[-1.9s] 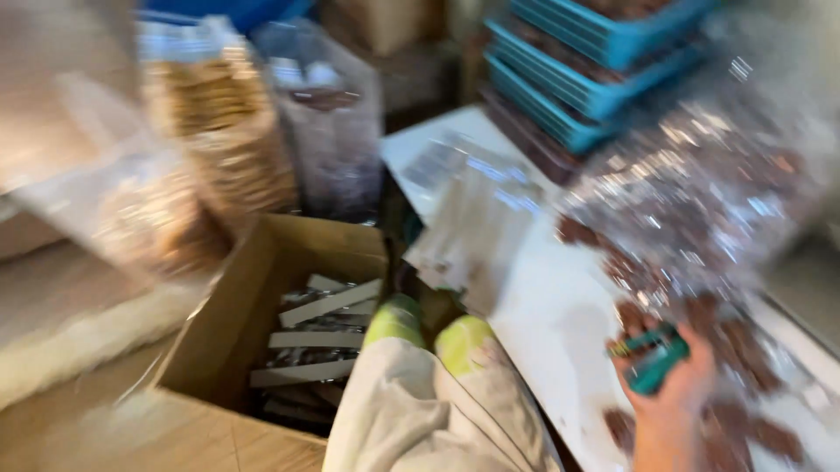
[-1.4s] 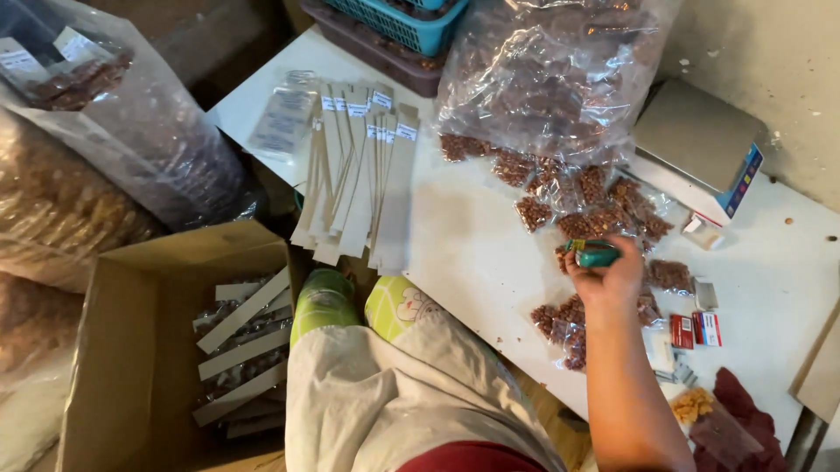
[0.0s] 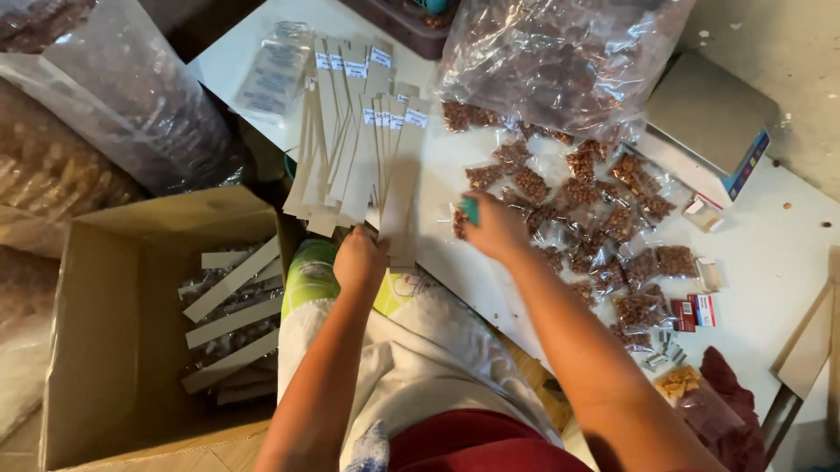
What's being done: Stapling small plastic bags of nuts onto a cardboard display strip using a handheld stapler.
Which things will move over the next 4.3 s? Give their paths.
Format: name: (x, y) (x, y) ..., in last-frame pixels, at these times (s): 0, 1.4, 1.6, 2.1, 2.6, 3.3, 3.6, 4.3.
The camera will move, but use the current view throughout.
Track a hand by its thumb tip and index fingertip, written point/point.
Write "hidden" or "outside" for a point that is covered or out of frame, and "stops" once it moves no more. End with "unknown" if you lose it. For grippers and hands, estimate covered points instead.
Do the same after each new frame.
teal handheld stapler: (470, 211) (477, 257) (484, 250) (503, 233) (479, 231) (563, 248) (486, 250) (459, 225)
labelled cardboard strip: (392, 197) (429, 152) (413, 158) (438, 144) (579, 146) (411, 183) (443, 163) (471, 134)
small bag of nuts: (462, 224) (434, 292) (441, 291) (442, 285) (435, 291) (425, 298) hidden hidden
small bag of nuts: hidden (539, 272) (539, 272) (539, 272) (539, 272) (522, 273) (435, 297) (431, 287)
left hand: (390, 243)/(372, 242) (424, 252)/(426, 248) (432, 257)/(436, 252) (426, 265)/(427, 249) (448, 274)/(450, 246) (438, 268)/(427, 248) (431, 254)/(443, 251) (427, 265)/(426, 231)
right hand: (464, 227)/(462, 198) (443, 274)/(456, 266) (447, 268)/(463, 263) (493, 199)/(499, 210) (494, 195)/(475, 211) (539, 266)/(541, 265) (452, 261)/(464, 256) (467, 174)/(456, 177)

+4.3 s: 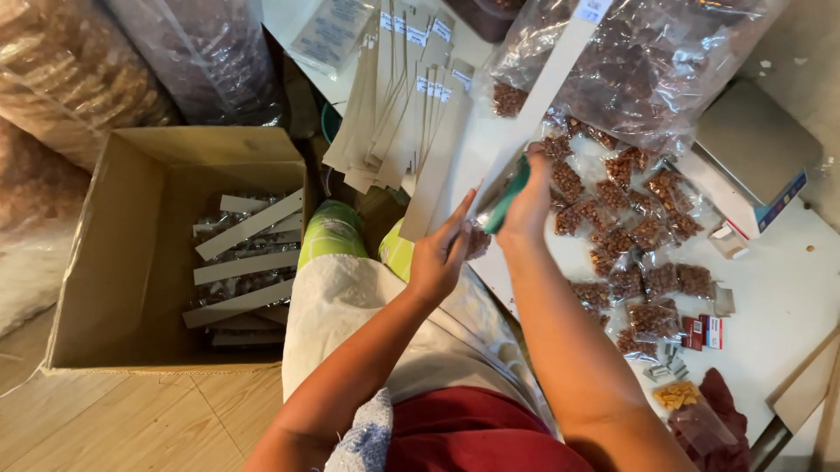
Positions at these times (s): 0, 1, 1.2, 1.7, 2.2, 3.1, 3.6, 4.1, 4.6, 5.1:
teal handheld stapler: (504, 195) (526, 226) (517, 216) (524, 201) (518, 194) (524, 231) (521, 205) (490, 208) (519, 225) (519, 218)
labelled cardboard strip: (538, 105) (465, 148) (480, 131) (505, 98) (565, 113) (473, 166) (492, 148) (522, 139) (454, 215) (475, 197)
small bag of nuts: hidden (483, 271) (467, 249) (467, 241) hidden hidden hidden hidden hidden hidden
small bag of nuts: hidden hidden hidden hidden hidden (475, 272) (474, 250) hidden hidden hidden
small bag of nuts: (523, 165) (523, 165) (523, 165) (523, 165) (523, 165) (523, 165) (523, 165) (523, 165) (525, 193) (472, 248)
left hand: (466, 228)/(471, 195) (460, 228)/(454, 225) (447, 212)/(465, 218) (463, 206)/(470, 192) (490, 228)/(497, 192) (462, 234)/(454, 220) (467, 223)/(469, 213) (464, 235)/(463, 206) (452, 241)/(446, 246) (455, 227)/(461, 223)
right hand: (526, 143)/(508, 149) (507, 241)/(505, 232) (492, 221)/(494, 218) (503, 202)/(500, 193) (543, 156)/(519, 170) (499, 249)/(499, 238) (480, 212)/(496, 211) (514, 166)/(489, 186) (533, 232)/(533, 222) (493, 230)/(497, 226)

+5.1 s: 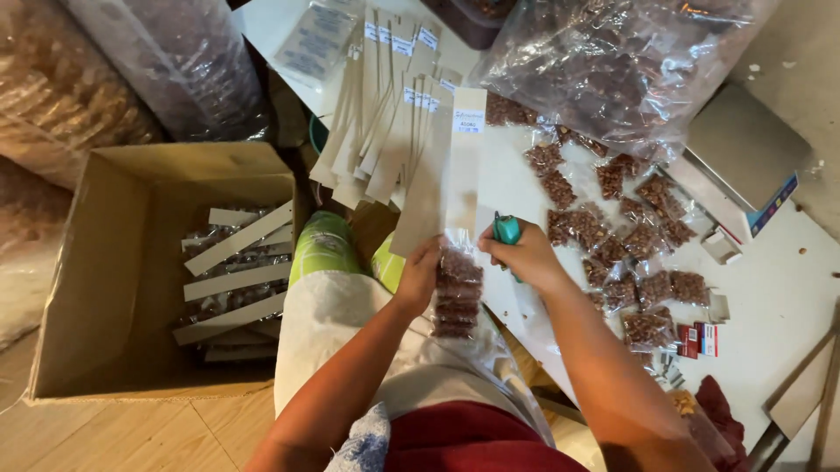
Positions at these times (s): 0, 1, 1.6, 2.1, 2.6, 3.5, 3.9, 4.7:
teal handheld stapler: (507, 232) (572, 193) (607, 225) (535, 241) (509, 232) (501, 189) (517, 239) (528, 205)
labelled cardboard strip: (462, 210) (461, 235) (457, 235) (459, 230) (472, 225) (444, 248) (446, 237) (470, 232)
small bag of nuts: (459, 264) (466, 280) (458, 285) hidden hidden hidden hidden hidden
small bag of nuts: hidden hidden (597, 264) (484, 271) (467, 266) (457, 267) (454, 265) hidden
small bag of nuts: hidden hidden hidden (532, 214) (532, 214) (485, 211) (520, 222) (463, 260)
left hand: (443, 240)/(449, 235) (450, 257)/(453, 249) (460, 252)/(453, 253) (463, 247)/(462, 241) (458, 246)/(462, 236) (437, 250)/(437, 245) (446, 235)/(439, 232) (458, 242)/(460, 221)
right hand: (481, 245)/(485, 240) (543, 190)/(544, 196) (597, 244)/(605, 244) (507, 266)/(515, 253) (475, 239)/(488, 239) (478, 185)/(482, 188) (505, 245)/(521, 235) (502, 188)/(503, 193)

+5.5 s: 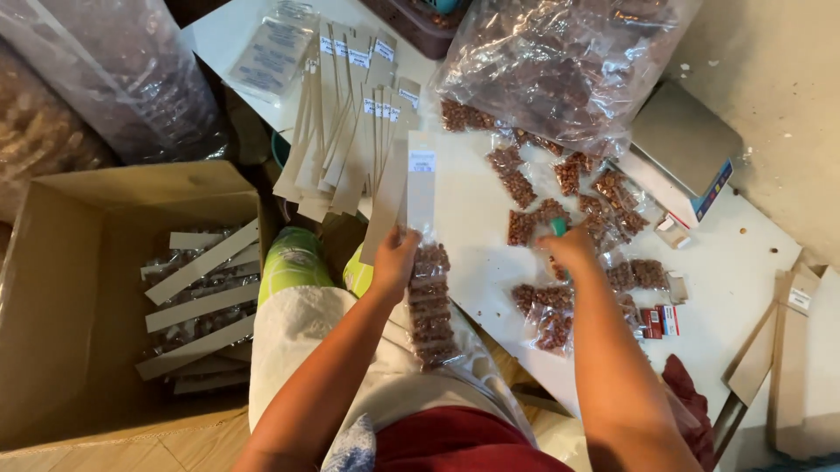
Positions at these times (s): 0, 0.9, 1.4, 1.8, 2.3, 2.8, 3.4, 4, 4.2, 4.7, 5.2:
teal handheld stapler: (559, 228) (493, 210) (468, 216) (581, 263) (503, 223) (527, 196) (562, 207) (540, 221) (508, 194) (505, 174) (560, 186)
labelled cardboard strip: (425, 246) (440, 241) (461, 246) (429, 243) (449, 241) (454, 245) (449, 259) (447, 252) (447, 245) (446, 250) (415, 261)
small bag of nuts: (558, 266) (442, 256) (438, 253) (435, 250) hidden hidden hidden hidden hidden hidden hidden
small bag of nuts: hidden hidden (575, 262) (569, 261) (454, 243) (465, 241) (469, 245) hidden hidden hidden hidden
small bag of nuts: hidden (555, 212) (555, 212) (555, 212) (555, 212) hidden hidden (473, 249) (453, 225) (463, 228) hidden
left hand: (420, 233)/(413, 227) (432, 228)/(431, 210) (450, 245)/(454, 211) (422, 221)/(417, 221) (440, 208)/(448, 205) (451, 219)/(453, 197) (447, 222)/(444, 226) (462, 201)/(461, 185) (430, 180)/(454, 174) (450, 210)/(457, 185) (413, 240)/(410, 254)
right hand: (529, 247)/(553, 246) (466, 209)/(474, 216) (496, 176)/(481, 181) (563, 267)/(577, 271) (471, 225)/(479, 225) (540, 156)/(520, 173) (532, 205)/(544, 209) (503, 218)/(508, 218) (478, 195)/(484, 190) (528, 126)/(509, 143) (603, 152)/(549, 152)

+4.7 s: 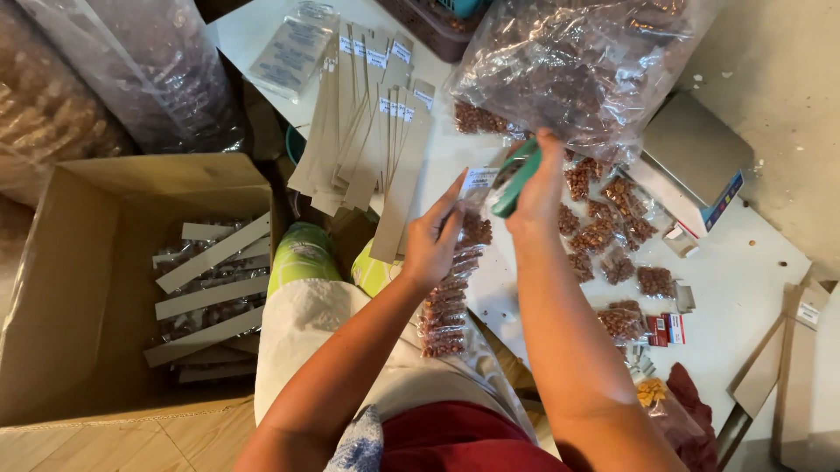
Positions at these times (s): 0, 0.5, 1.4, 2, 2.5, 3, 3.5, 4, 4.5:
teal handheld stapler: (517, 177) (571, 191) (537, 262) (502, 179) (506, 235) (496, 247) (474, 273) (472, 255) (480, 245)
labelled cardboard strip: (457, 249) (427, 257) hidden hidden hidden hidden hidden hidden hidden
labelled cardboard strip: hidden hidden hidden (405, 186) (408, 203) (389, 160) (415, 150) (411, 147) (417, 143)
small bag of nuts: hidden hidden hidden hidden (492, 246) (468, 275) (438, 310) (433, 296) (444, 291)
left hand: (462, 211)/(469, 187) (426, 236)/(422, 251) (393, 243)/(377, 241) (373, 263)/(359, 261) (387, 284)/(388, 267) (383, 269)/(383, 264) (420, 257)/(415, 253) (421, 249)/(421, 245) (431, 261)/(432, 243)
right hand: (542, 131)/(522, 147) (615, 159)/(561, 157) (502, 256)/(527, 251) (508, 195)/(502, 160) (501, 246)/(498, 220) (491, 255)/(491, 237) (457, 296)/(451, 287) (442, 272)/(450, 266) (447, 262)/(459, 252)

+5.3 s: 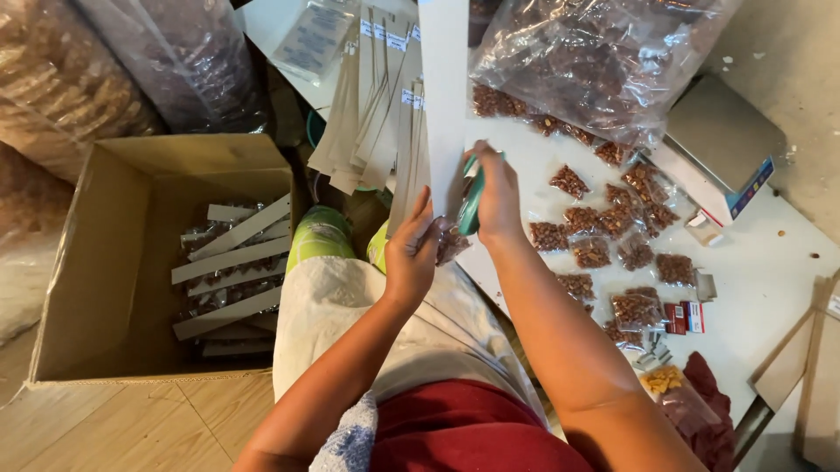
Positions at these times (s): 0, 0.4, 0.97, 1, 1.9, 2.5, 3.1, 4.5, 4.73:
teal handheld stapler: (471, 197) (477, 211) (590, 246) (589, 242) (519, 188) (546, 194) (504, 201) (544, 225) (506, 231)
labelled cardboard strip: (446, 105) (517, 116) (456, 127) (460, 122) (519, 104) (448, 155) (470, 135) (438, 173) (456, 170)
small bag of nuts: (450, 244) (467, 258) (453, 265) (454, 263) hidden hidden hidden hidden hidden
small bag of nuts: (591, 253) (591, 253) (577, 241) (576, 240) (470, 237) (447, 263) hidden hidden hidden
small bag of nuts: (549, 236) (549, 236) (549, 236) (549, 236) (549, 236) (537, 241) (456, 249) (441, 271) hidden
small bag of nuts: (568, 181) (568, 181) (568, 181) (568, 181) (568, 181) (568, 181) hidden hidden (455, 264)
left hand: (441, 224)/(437, 201) (457, 236)/(458, 214) (462, 237)/(455, 215) (467, 236)/(459, 216) (463, 219)/(467, 192) (441, 227)/(438, 238) (438, 209)/(450, 222) (442, 239)/(430, 230) (448, 227)/(447, 236)
right hand: (478, 146)/(464, 160) (500, 168)/(496, 174) (575, 250)/(585, 237) (569, 248)/(578, 236) (546, 140)/(524, 161) (534, 215)/(553, 203) (482, 219)/(483, 209) (524, 230)/(532, 232) (482, 244)/(483, 237)

